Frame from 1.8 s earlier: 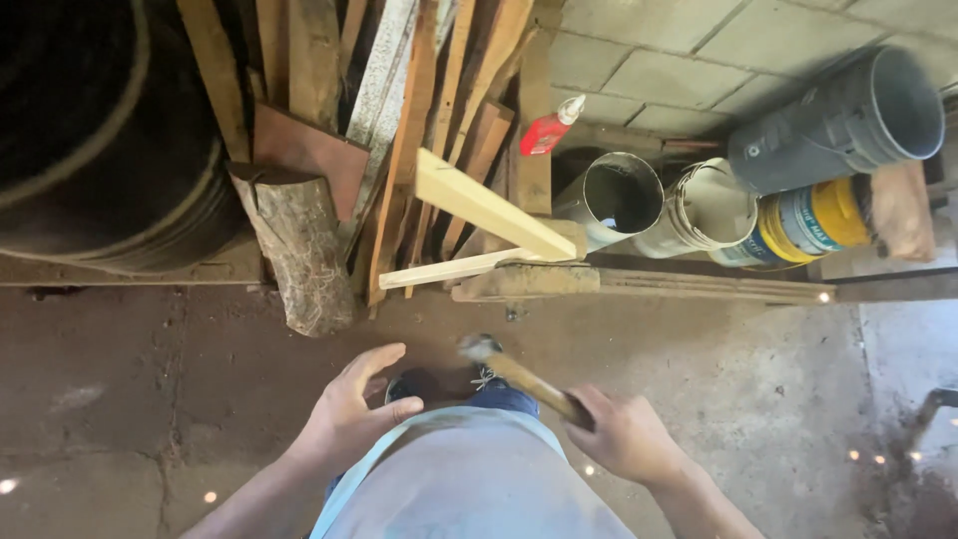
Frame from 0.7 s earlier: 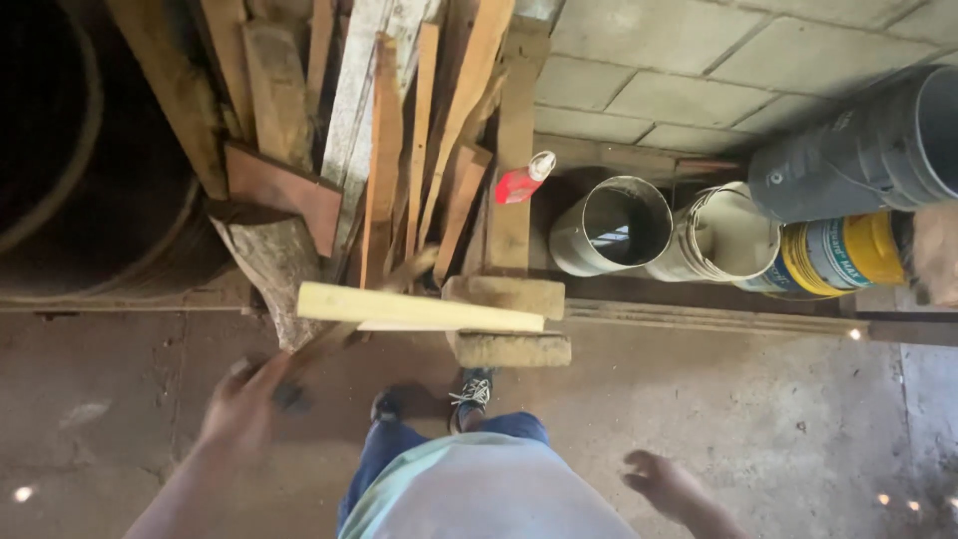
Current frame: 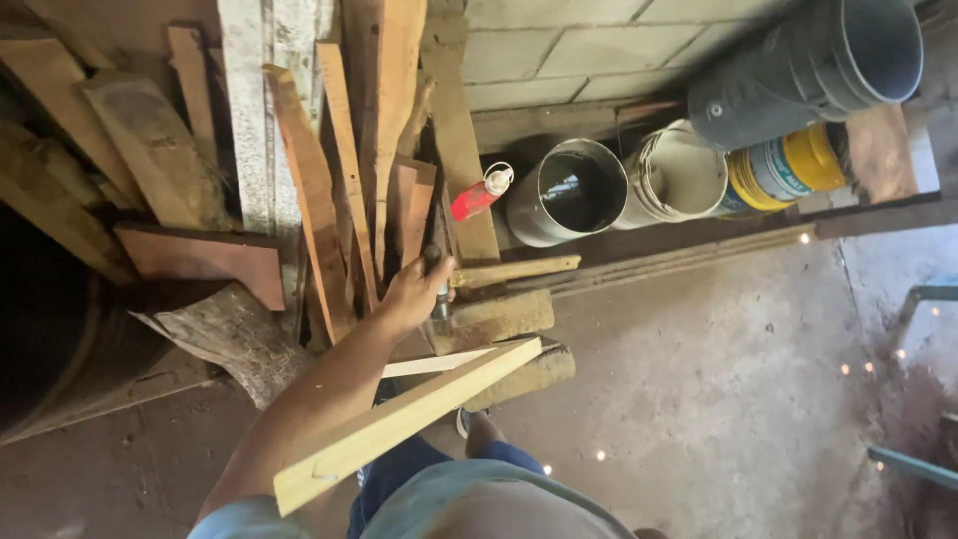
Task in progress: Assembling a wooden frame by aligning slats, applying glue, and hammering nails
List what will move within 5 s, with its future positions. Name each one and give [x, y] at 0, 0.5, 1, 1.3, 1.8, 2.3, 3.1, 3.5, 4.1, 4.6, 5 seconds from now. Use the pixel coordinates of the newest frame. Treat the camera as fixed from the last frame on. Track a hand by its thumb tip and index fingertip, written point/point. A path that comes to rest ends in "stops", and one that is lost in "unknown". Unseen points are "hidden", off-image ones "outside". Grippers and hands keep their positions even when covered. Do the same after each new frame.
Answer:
ball-peen hammer with wooden handle: [498, 274] [517, 260] [524, 244] [527, 243] [535, 237] stops
L-shaped pale wooden frame piece: [434, 400] [434, 400] [434, 400] [434, 400] [434, 400] [464, 387] [467, 387] [459, 389] [454, 398] [458, 388] [438, 409]
left hand: [454, 261]/[449, 281] [462, 256]/[460, 276] [482, 259]/[464, 261] [469, 259]/[450, 253] [428, 393]/[421, 351] [470, 389]/[447, 349] [466, 366]/[449, 342] [441, 363]/[426, 355] [427, 370]/[420, 357] [418, 372]/[419, 358] [430, 365]/[429, 354]
right hand: [663, 514]/[636, 510] [639, 509]/[641, 492] unknown

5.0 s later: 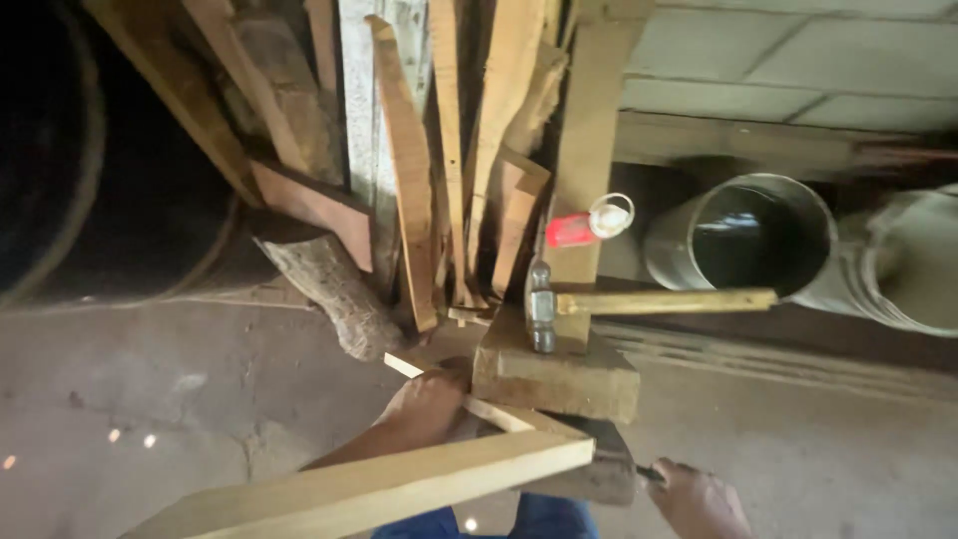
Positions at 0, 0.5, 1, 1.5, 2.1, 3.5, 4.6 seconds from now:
L-shaped pale wooden frame piece: [427, 476] [415, 449] [398, 433] [223, 437] outside outside outside
metal vise handle: [647, 473] hidden hidden hidden hidden hidden outside
left hand: [463, 401]/[470, 386] [456, 405]/[456, 386] [457, 401]/[452, 393] [388, 462]/[389, 408] outside outside [239, 531]/[245, 460]
right hand: [641, 485]/[654, 481] outside/[447, 465] [428, 528]/[446, 457] outside outside/[345, 523] outside outside

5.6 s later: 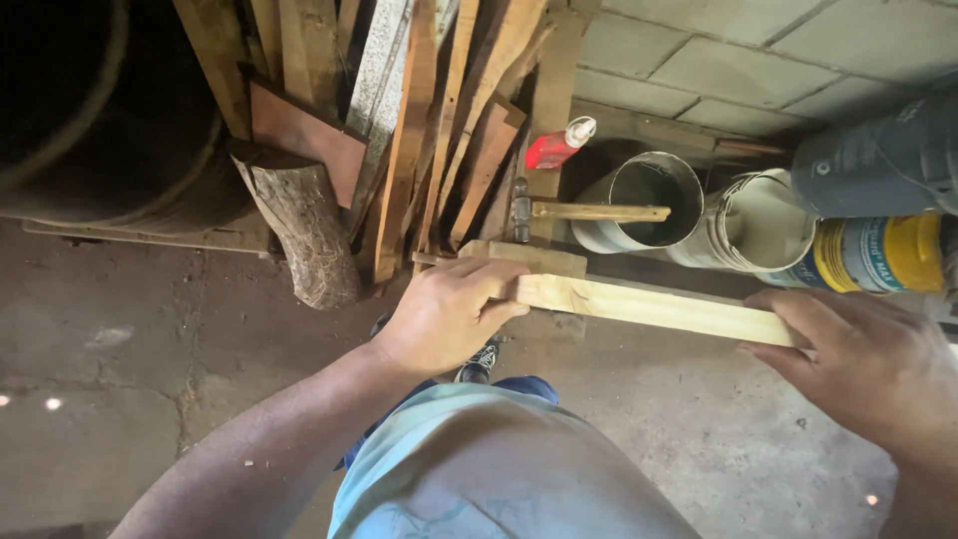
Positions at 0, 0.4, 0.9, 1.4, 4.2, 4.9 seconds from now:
L-shaped pale wooden frame piece: [651, 307] [680, 317] [637, 310] [597, 307] [585, 239] [741, 143]
wooden vise jaw: [542, 325] [542, 325] hidden hidden [518, 317] [518, 315]
left hand: [523, 306]/[524, 270] [552, 313]/[550, 276] [516, 302]/[514, 285] [496, 291]/[495, 289] [456, 312]/[461, 300] [477, 312]/[461, 298]
right hand: [750, 342]/[764, 307] [768, 353]/[782, 318] [745, 342]/[724, 298] [682, 342]/[660, 299] [685, 319]/[672, 266] [795, 222]/[789, 232]

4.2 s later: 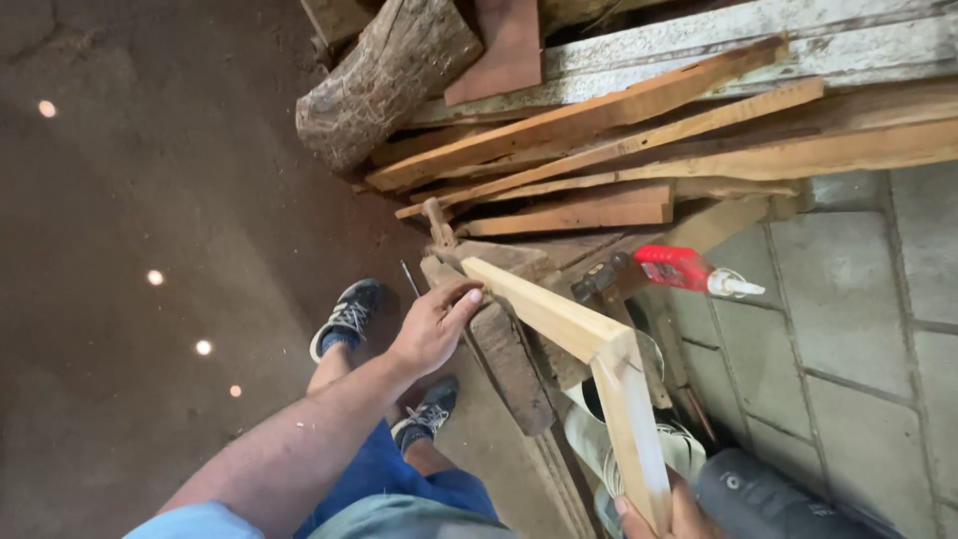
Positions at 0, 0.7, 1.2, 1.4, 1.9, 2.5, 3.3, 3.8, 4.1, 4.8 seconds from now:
L-shaped pale wooden frame piece: [611, 356] [715, 405] [699, 445] [672, 480] [666, 499] [624, 463] [607, 381] [627, 405] [607, 395] [604, 381]
metal vise handle: [410, 280] [410, 280] [410, 280] [410, 280] [410, 280] [410, 280] [410, 280] [419, 296] [410, 284] [471, 397]
wooden vise jaw: [497, 352] [508, 352] [516, 355] [514, 362] [509, 365] [508, 368] [492, 344] stops
left hand: [479, 290]/[485, 284] [505, 315]/[500, 285] [534, 303]/[526, 306] [523, 306]/[524, 312] [515, 305]/[519, 309] [513, 308]/[512, 315] [395, 270]/[392, 274] [432, 293]/[432, 299] [415, 256]/[417, 275] [504, 461]/[509, 453]
right hand: [620, 509]/[657, 456] [692, 497]/[677, 497] outside outside outside/[806, 532] outside [628, 526]/[657, 478] outside/[665, 483] [627, 520]/[647, 473] [620, 503]/[646, 462]

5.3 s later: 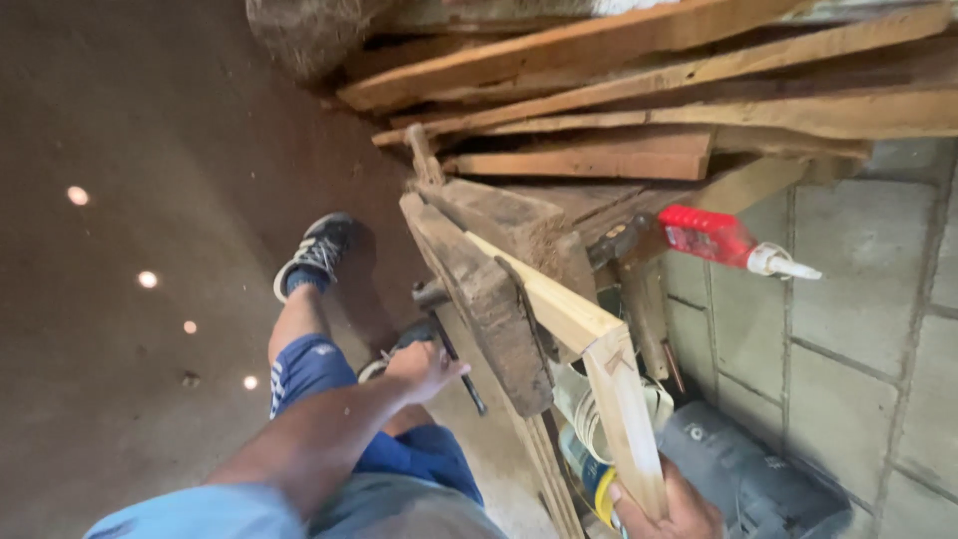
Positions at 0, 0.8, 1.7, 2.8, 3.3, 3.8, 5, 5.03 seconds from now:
L-shaped pale wooden frame piece: [611, 359] [618, 355] [614, 354] [599, 364] [589, 368] [575, 368] [594, 408] [594, 408]
metal vise handle: [457, 364] [421, 314] [421, 304] [444, 352] [452, 366] [459, 359] [467, 388] [467, 388]
left hand: [469, 369]/[442, 377] [428, 325]/[428, 317] [405, 248]/[398, 250] [500, 406]/[482, 415] [506, 500]/[486, 469] [524, 483]/[516, 461] [333, 446]/[347, 413] [318, 445]/[322, 415]
right hand: [615, 494]/[650, 444] [616, 492]/[661, 432] [614, 484]/[643, 457] [610, 490]/[633, 489] [610, 486]/[635, 475] [602, 484]/[632, 440] [704, 412]/[712, 359] [696, 395]/[711, 349]

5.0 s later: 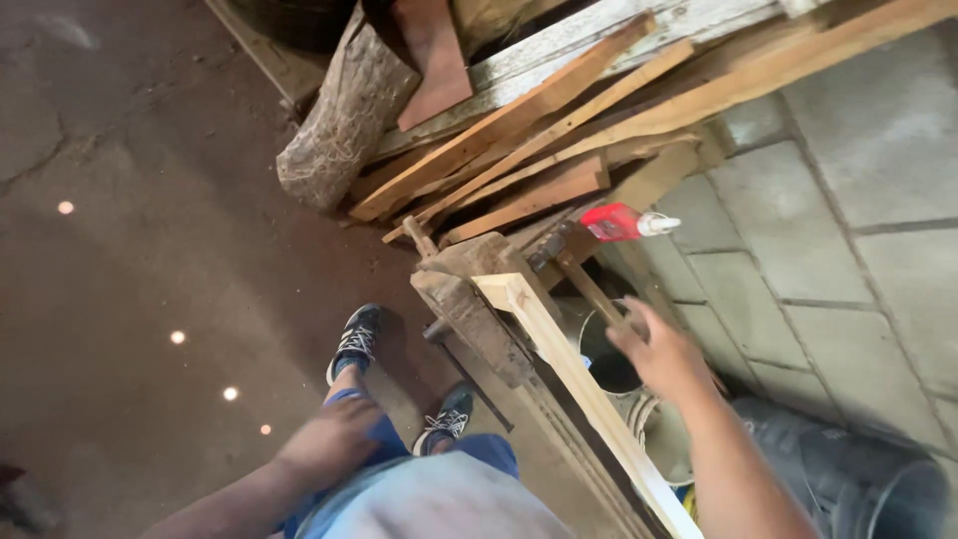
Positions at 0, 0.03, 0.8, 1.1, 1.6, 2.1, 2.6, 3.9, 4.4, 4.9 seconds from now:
ball-peen hammer with wooden handle: [588, 289] [588, 289] [603, 273] [665, 278] [562, 342] [327, 298] [344, 336] [408, 346] [412, 341] [431, 350]
L-shaped pale wooden frame piece: [576, 377] [576, 377] [576, 377] [576, 377] [576, 377] [558, 336] [570, 339] [549, 340] stops
left hand: [375, 445]/[382, 420] [363, 446]/[364, 425] [356, 444]/[356, 424] [462, 451]/[461, 386] [581, 523]/[586, 447] [286, 420]/[277, 373] [311, 440]/[305, 393] [363, 441]/[359, 373] [368, 431]/[364, 365] [371, 429]/[380, 368]
right hand: [609, 330]/[626, 302] [610, 324]/[628, 297] [615, 307]/[626, 290] [637, 332]/[633, 305] [549, 489]/[527, 378] [564, 417]/[593, 355] [567, 418]/[587, 392] stops

